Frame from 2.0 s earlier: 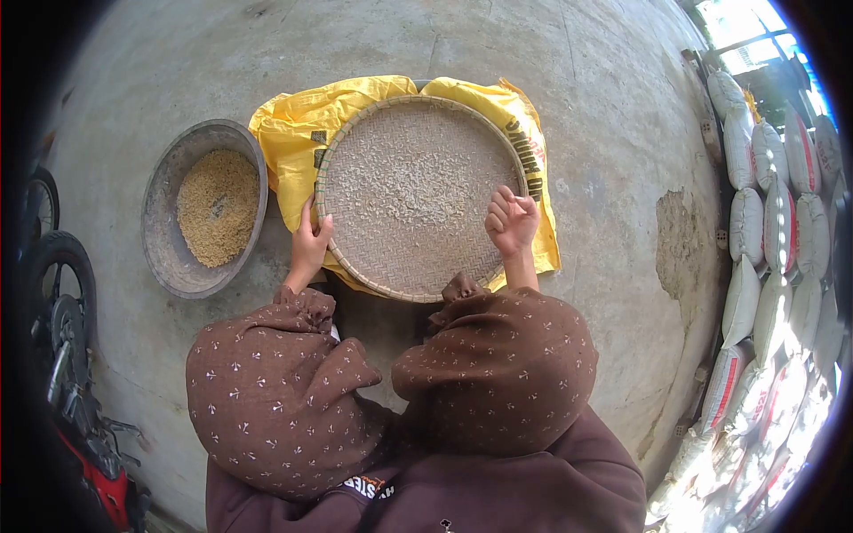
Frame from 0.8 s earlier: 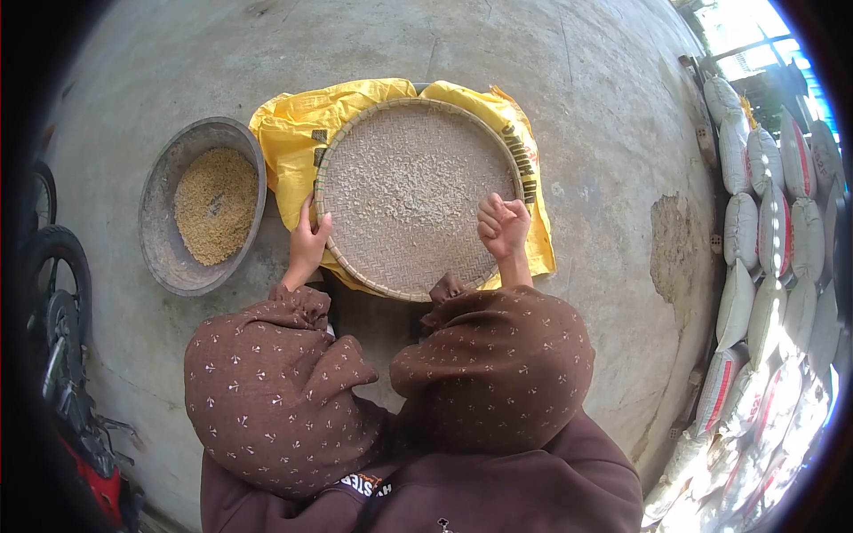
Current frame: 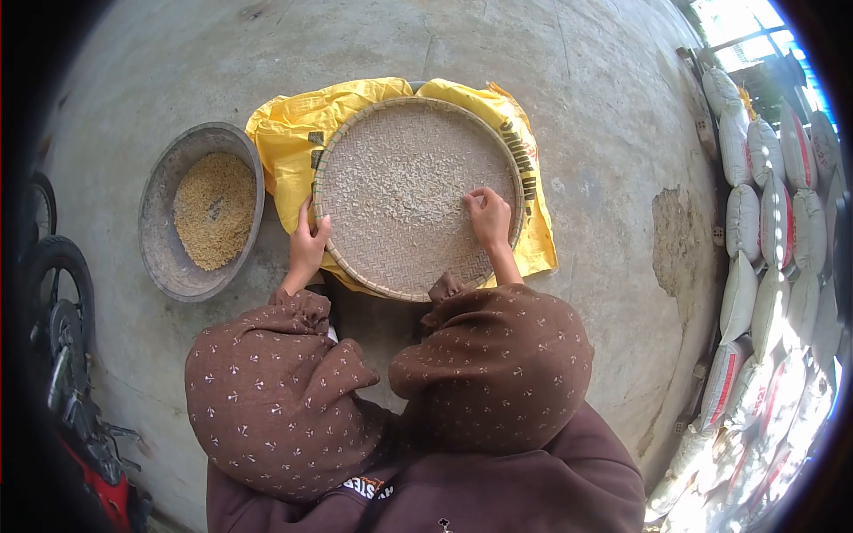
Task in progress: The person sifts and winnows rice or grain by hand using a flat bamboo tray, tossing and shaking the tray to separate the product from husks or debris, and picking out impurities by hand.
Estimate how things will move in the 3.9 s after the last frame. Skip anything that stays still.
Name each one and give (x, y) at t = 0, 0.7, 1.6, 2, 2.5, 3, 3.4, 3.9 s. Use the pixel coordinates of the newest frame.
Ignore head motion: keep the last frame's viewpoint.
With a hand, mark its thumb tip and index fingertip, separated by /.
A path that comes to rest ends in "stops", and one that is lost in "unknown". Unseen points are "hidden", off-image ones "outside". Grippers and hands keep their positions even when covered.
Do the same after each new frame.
right hand: (467, 196)/(473, 195) (517, 196)/(512, 197) (502, 159)/(501, 172) (488, 162)/(495, 166) (527, 171)/(528, 193) (477, 152)/(477, 169) (463, 163)/(468, 161) (478, 163)/(474, 165)

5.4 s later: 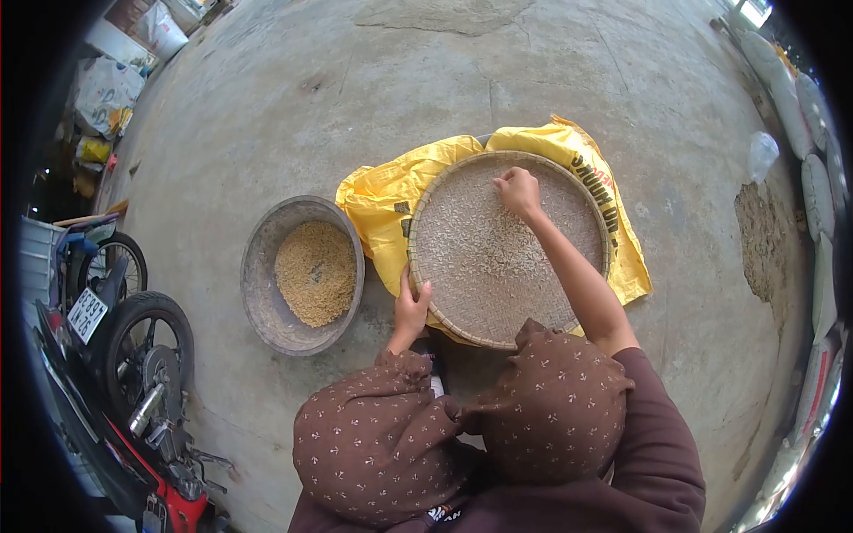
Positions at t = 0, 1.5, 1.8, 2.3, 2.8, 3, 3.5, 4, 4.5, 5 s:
left hand: (429, 283)/(407, 263) (352, 314)/(336, 306) (353, 315)/(350, 309) (379, 316)/(372, 309) (387, 294)/(366, 276) (424, 271)/(404, 246) (429, 271)/(405, 248) (425, 272)/(405, 248) (435, 270)/(408, 248) (435, 272)/(408, 249)
right hand: (495, 179)/(504, 182) (468, 221)/(451, 222) (585, 222)/(572, 221) (612, 238)/(622, 229) (597, 261)/(611, 238) (595, 255)/(600, 243) (528, 251)/(532, 246) (523, 243)/(529, 241) (538, 228)/(534, 231) (524, 239)/(528, 235)

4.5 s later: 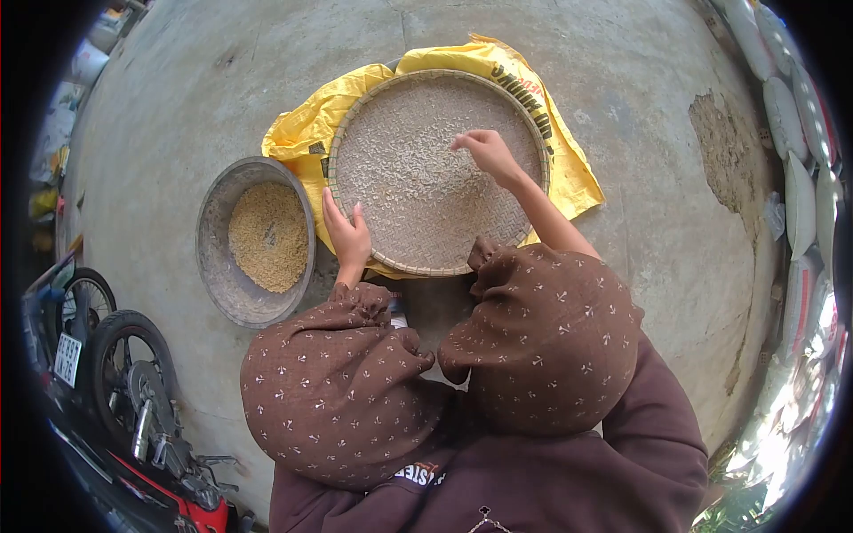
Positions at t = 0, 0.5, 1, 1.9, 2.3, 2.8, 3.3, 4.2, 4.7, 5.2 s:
right hand: (459, 140)/(456, 145) (447, 156)/(452, 151) (477, 135)/(471, 143) (453, 147)/(457, 146) (446, 154)/(452, 150) (498, 144)/(500, 151) (454, 155)/(459, 150) (467, 148)/(470, 153) (462, 159)/(465, 154) (476, 144)/(476, 149)

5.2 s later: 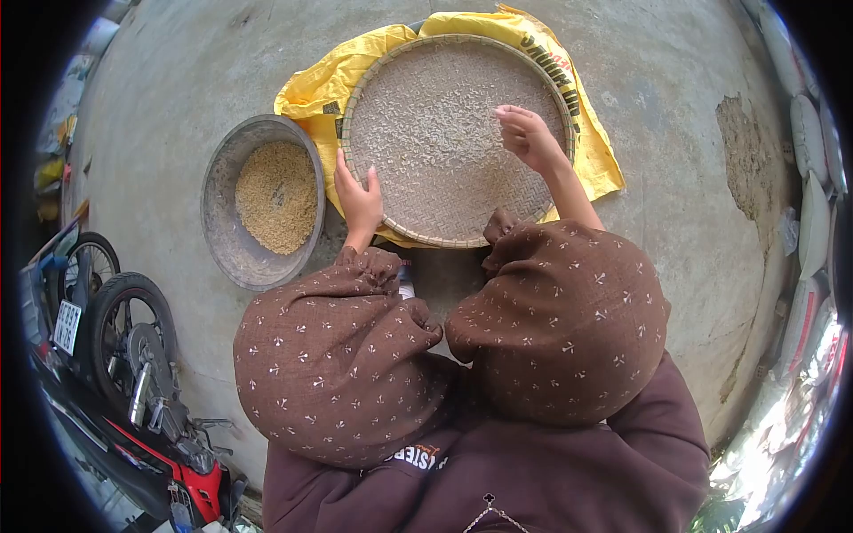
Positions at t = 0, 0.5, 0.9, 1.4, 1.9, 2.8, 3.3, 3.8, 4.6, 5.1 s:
right hand: (502, 113)/(501, 118) (529, 115)/(531, 131) (495, 123)/(500, 123) (506, 117)/(504, 125) (509, 125)/(500, 129) (507, 122)/(508, 126) (497, 132)/(504, 127) (525, 130)/(527, 140) (492, 134)/(499, 130) (515, 128)/(513, 138)

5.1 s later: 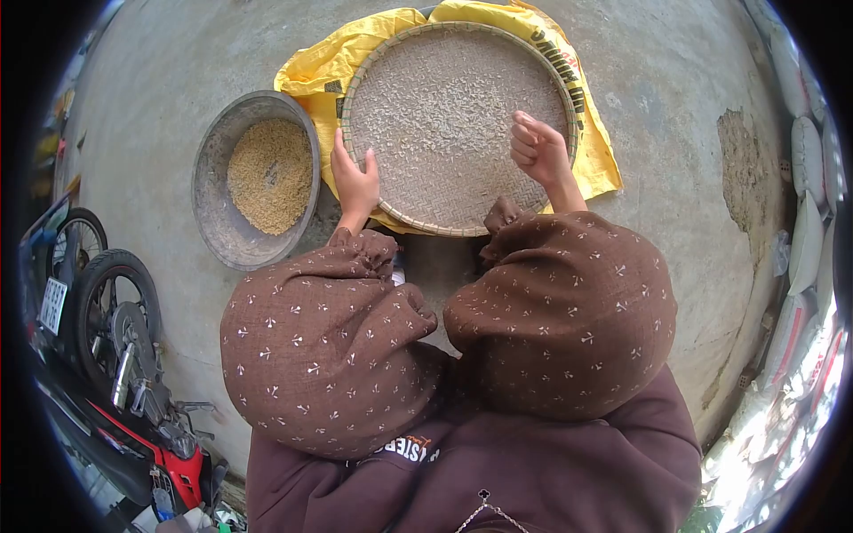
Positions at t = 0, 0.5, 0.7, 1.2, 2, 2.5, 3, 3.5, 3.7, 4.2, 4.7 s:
right hand: (521, 119)/(518, 129) (512, 117)/(514, 119) (506, 120)/(509, 119) (498, 122)/(505, 124) (548, 118)/(543, 135) (491, 158)/(499, 149) (513, 145)/(517, 154) (525, 151)/(523, 161) (525, 154)/(531, 162) (498, 165)/(509, 169) (487, 170)/(499, 172)

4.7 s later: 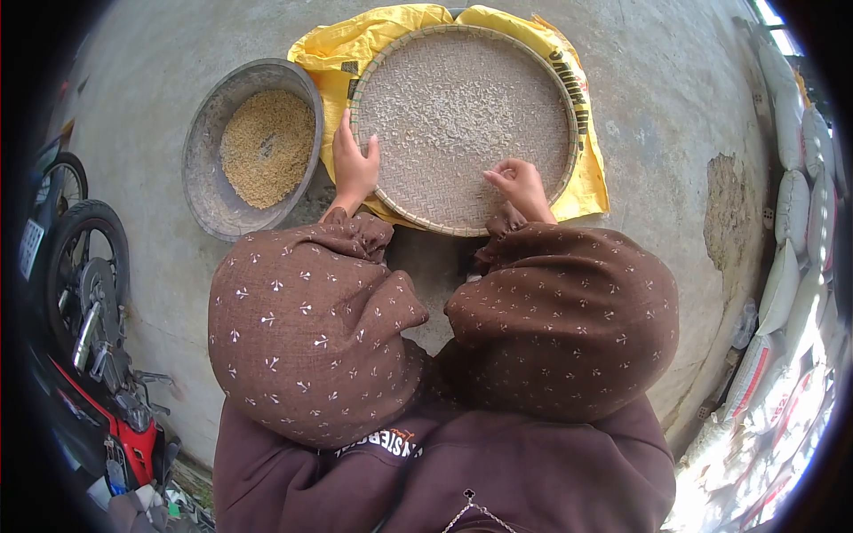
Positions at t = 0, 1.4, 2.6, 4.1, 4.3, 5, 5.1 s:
right hand: (487, 174)/(498, 178) (480, 201)/(485, 195) (476, 152)/(485, 149) (539, 147)/(538, 162) (528, 137)/(522, 147) (509, 140)/(510, 144) (513, 140)/(510, 146)

